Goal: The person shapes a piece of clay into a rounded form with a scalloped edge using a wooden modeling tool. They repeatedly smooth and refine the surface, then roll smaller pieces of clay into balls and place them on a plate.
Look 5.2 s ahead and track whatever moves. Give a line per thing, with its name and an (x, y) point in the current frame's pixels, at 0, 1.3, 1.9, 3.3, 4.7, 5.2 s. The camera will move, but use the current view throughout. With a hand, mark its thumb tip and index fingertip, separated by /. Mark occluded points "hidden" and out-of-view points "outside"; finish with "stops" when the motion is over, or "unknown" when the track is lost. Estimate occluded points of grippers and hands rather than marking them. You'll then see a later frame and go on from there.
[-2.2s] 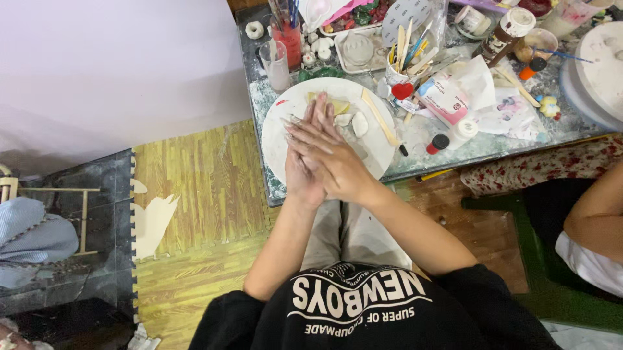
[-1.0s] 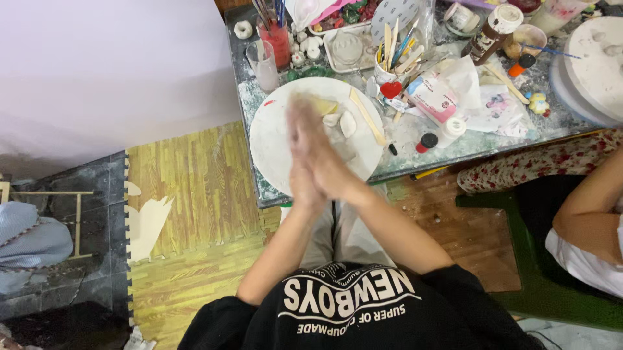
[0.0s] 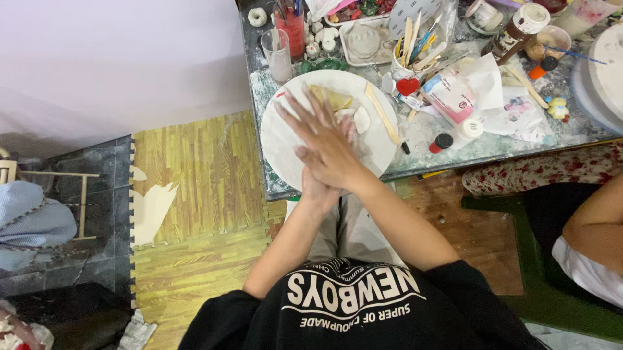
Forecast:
white tissue: (483, 82) (483, 82) (493, 71) (433, 125) (401, 139) (316, 156)
left hand: (311, 143)/(334, 124) (313, 139)/(306, 111) (373, 142)/(383, 108) (391, 128)/(402, 110) (303, 148)/(296, 119) (259, 128)/(298, 83)
right hand: (293, 153)/(279, 104) (424, 127)/(427, 113) (478, 72)/(487, 63) (402, 133)/(408, 98) (424, 115)/(406, 138) (335, 173)/(320, 150)

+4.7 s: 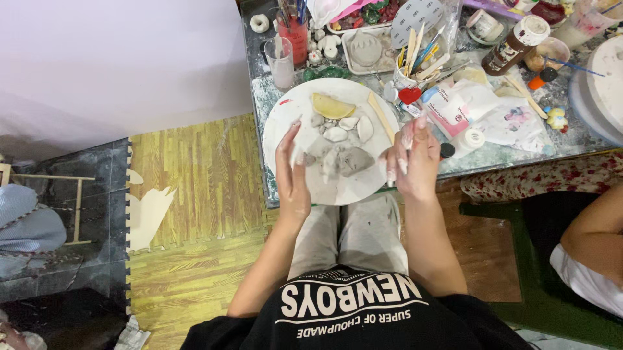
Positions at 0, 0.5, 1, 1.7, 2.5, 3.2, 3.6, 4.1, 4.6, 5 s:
white tissue: (403, 149) (320, 165) (346, 137) (346, 138) (367, 140) (395, 134) (399, 182) (318, 114) (315, 125) (333, 144)
left hand: (304, 155)/(298, 126) (261, 135)/(300, 90) (263, 130)/(312, 82) (335, 143)/(337, 124) (355, 139)/(358, 125) (377, 150)/(384, 139) (379, 195)/(389, 188) (317, 128)/(324, 117) (311, 135)/(312, 119) (333, 152)/(347, 137)
right hand: (425, 123)/(406, 146) (336, 180)/(321, 157) (354, 140)/(351, 130) (387, 146)/(359, 129) (418, 118)/(348, 105) (440, 109)/(378, 85) (443, 108)/(383, 81) (453, 131)/(382, 96) (332, 171)/(329, 127) (337, 167)/(341, 150)

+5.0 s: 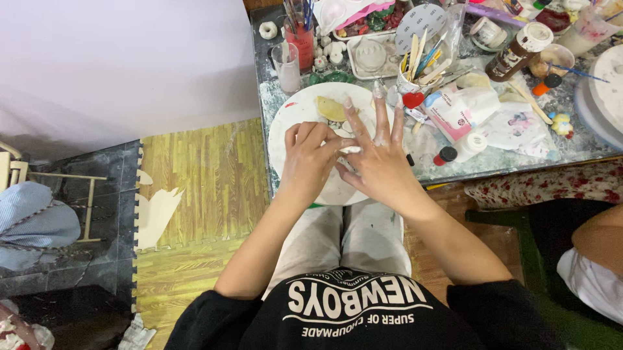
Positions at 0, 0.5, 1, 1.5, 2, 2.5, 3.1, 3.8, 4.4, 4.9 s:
white tissue: (336, 146) (341, 131) (342, 142) (349, 158) (341, 156) (351, 145) (352, 150) (344, 166) (306, 178) (417, 144)
left hand: (337, 154)/(350, 140) (337, 137)/(338, 126) (337, 140)/(346, 126) (337, 159)/(347, 146) (332, 154)/(342, 143) (343, 150)/(352, 133) (344, 153)/(352, 138) (286, 143)/(323, 110) (262, 141)/(266, 104) (303, 138)/(296, 106)
right hand: (341, 170)/(344, 153) (338, 171)/(333, 145) (334, 182)/(327, 162) (339, 194)/(333, 177) (336, 209)/(332, 194) (427, 162)/(421, 101) (446, 132)/(417, 85) (351, 148)/(372, 106) (302, 194)/(310, 146) (412, 152)/(420, 151)

